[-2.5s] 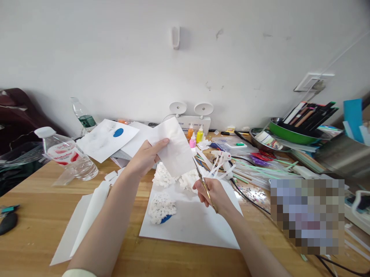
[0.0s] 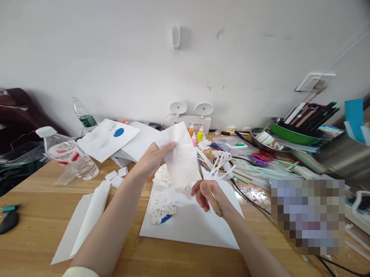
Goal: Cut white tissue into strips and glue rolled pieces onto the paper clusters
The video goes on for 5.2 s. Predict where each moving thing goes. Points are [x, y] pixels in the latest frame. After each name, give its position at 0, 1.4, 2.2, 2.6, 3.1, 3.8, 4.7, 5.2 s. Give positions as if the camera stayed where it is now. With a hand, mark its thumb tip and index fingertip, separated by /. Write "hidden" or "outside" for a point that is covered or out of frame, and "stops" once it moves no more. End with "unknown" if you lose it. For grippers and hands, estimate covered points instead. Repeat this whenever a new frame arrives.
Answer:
white tissue sheet: [179, 154] [180, 155] [180, 155] [180, 155] [182, 158] [186, 162] [184, 160] [186, 162]
right hand: [201, 181]/[196, 200] [199, 179]/[198, 197] [199, 179]/[200, 198] [195, 180]/[196, 193] [198, 180]/[197, 197] [201, 179]/[203, 196] [197, 178]/[199, 194] [201, 178]/[204, 200]

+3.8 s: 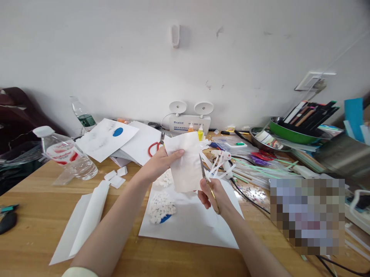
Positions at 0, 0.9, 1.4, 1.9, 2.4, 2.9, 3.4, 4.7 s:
white tissue sheet: [185, 162] [183, 160] [186, 162] [189, 168] [189, 169] [189, 168] [186, 168] [190, 175]
left hand: [185, 151]/[188, 145] [185, 149]/[188, 146] [187, 151]/[191, 147] [191, 156]/[193, 153] [190, 156]/[193, 154] [190, 157]/[192, 155] [189, 153]/[191, 154] [195, 159]/[196, 163]
right hand: [200, 178]/[202, 196] [197, 178]/[198, 194] [201, 178]/[204, 199] [201, 176]/[206, 197] [201, 175]/[206, 193] [199, 175]/[206, 189] [199, 176]/[205, 195] [200, 174]/[205, 191]

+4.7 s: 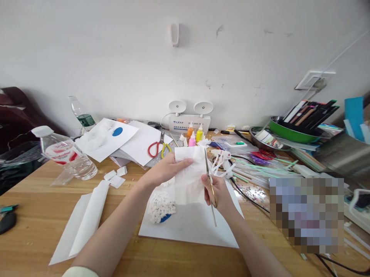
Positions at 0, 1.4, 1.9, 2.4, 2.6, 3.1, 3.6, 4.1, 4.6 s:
white tissue sheet: [190, 175] [189, 176] [179, 159] [165, 145] [164, 144] [167, 146] stops
gold-handled scissors: [210, 179] [212, 178] [209, 180] [207, 183] [215, 177] [203, 185] stops
left hand: [195, 159]/[196, 163] [196, 164]/[199, 167] [180, 147]/[184, 147] [160, 133]/[163, 130] [159, 132]/[162, 128] [161, 133]/[165, 130] [167, 136]/[171, 135] [165, 135]/[169, 134] [164, 134]/[169, 135]
right hand: [199, 174]/[205, 190] [203, 172]/[208, 195] [201, 175]/[197, 188] [198, 179]/[197, 189] [204, 173]/[202, 183] [191, 184]/[197, 192] [193, 182]/[198, 193] [193, 181]/[198, 194] [192, 181]/[198, 196]

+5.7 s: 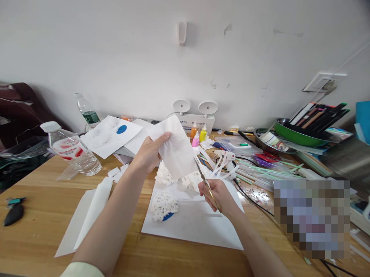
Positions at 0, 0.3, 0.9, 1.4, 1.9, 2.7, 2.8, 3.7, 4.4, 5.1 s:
white tissue sheet: [174, 146] [174, 146] [182, 154] [182, 153] [181, 152] [188, 159] [188, 159] [188, 159] [187, 158] [190, 162]
left hand: [170, 132]/[174, 133] [170, 133]/[173, 133] [180, 138]/[182, 139] [179, 138]/[182, 137] [178, 137]/[181, 139] [189, 143]/[191, 142] [189, 143]/[191, 142] [189, 144]/[191, 142] [189, 144]/[191, 142] [193, 147]/[194, 145]
right hand: [196, 182]/[203, 195] [194, 183]/[203, 197] [201, 182]/[201, 199] [201, 181]/[202, 198] [197, 183]/[200, 195] [204, 180]/[202, 195] [204, 179]/[202, 194] [202, 179]/[200, 194] [199, 180]/[200, 191] [204, 178]/[206, 194]

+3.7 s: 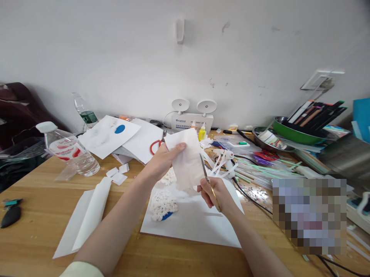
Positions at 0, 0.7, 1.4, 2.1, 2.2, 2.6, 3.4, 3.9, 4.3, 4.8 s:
white tissue sheet: [186, 158] [185, 157] [188, 161] [191, 165] [191, 165] [191, 165] [191, 164] [191, 165] [192, 167] [193, 170]
left hand: [187, 143]/[189, 141] [187, 143]/[189, 141] [190, 146]/[192, 144] [194, 151]/[195, 151] [194, 151]/[195, 150] [195, 150]/[197, 150] [194, 149]/[197, 146] [194, 149]/[196, 146] [198, 154]/[198, 159] [201, 160]/[200, 159]
right hand: [200, 178]/[198, 193] [198, 179]/[199, 190] [203, 177]/[205, 193] [202, 175]/[208, 191] [202, 175]/[208, 191] [204, 175]/[210, 190] [201, 175]/[209, 189] [201, 175]/[208, 190] [205, 176]/[207, 193] [205, 175]/[204, 192]

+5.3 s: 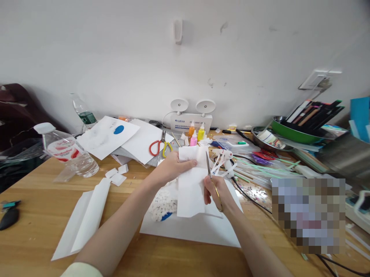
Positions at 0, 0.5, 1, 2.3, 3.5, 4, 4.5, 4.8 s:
white tissue sheet: [191, 178] [193, 174] [194, 173] [193, 174] [179, 161] [147, 156] stops
gold-handled scissors: [212, 181] [212, 181] [212, 180] [212, 178] [213, 174] [219, 169] [223, 162] [221, 159]
thin white tissue strip: hidden hidden hidden hidden [222, 210] [222, 199] [223, 194] [223, 202]
left hand: [199, 162]/[199, 162] [200, 160]/[199, 159] [199, 158]/[200, 158] [198, 158]/[198, 158] [184, 148]/[182, 150] [151, 137]/[144, 130] [166, 136]/[159, 120] [179, 158]/[183, 155]
right hand: [203, 176]/[206, 193] [203, 176]/[208, 192] [203, 175]/[208, 192] [203, 174]/[207, 193] [202, 172]/[202, 183] [205, 174]/[215, 172] [210, 171]/[221, 165] [208, 164]/[214, 153]

